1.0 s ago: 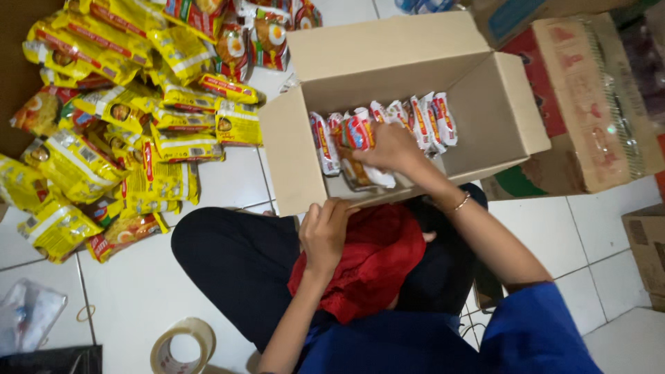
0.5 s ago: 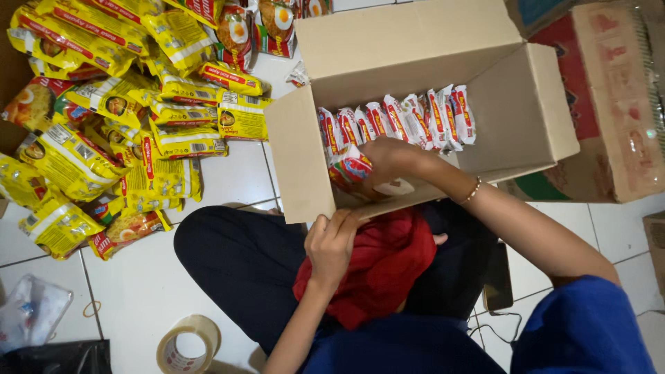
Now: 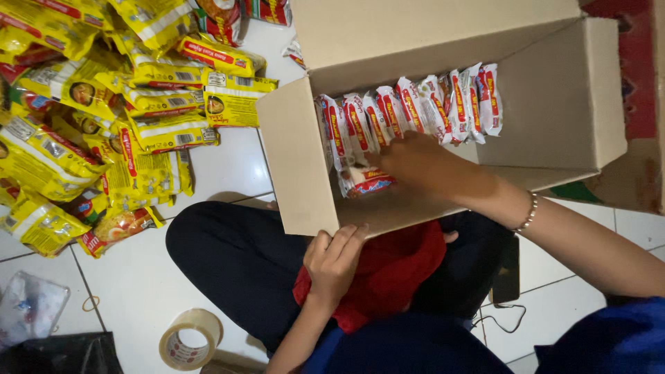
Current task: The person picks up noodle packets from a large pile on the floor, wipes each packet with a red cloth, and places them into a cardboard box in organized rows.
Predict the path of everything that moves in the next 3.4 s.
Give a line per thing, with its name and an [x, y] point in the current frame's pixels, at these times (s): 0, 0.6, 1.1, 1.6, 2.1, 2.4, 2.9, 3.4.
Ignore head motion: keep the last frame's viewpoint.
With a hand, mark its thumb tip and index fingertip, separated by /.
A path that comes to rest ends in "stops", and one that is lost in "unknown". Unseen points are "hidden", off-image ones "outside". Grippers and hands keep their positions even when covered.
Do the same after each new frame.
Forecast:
white and red noodle packet: [369, 177] [367, 170] [367, 185] [346, 183] [347, 188] [355, 186] [362, 181] [349, 180]
left hand: [370, 237]/[366, 237] [359, 234]/[365, 238] [367, 231]/[367, 234] [366, 230]/[368, 233] [362, 227]/[366, 233] [357, 223]/[367, 234] [362, 232]/[367, 235] [368, 233]/[367, 234]
right hand: [398, 192]/[384, 172] [403, 191]/[387, 160] [394, 195]/[382, 176] [360, 200]/[366, 191] [358, 200]/[368, 192] [367, 204]/[362, 185] [386, 204]/[368, 171] [355, 201]/[353, 177]

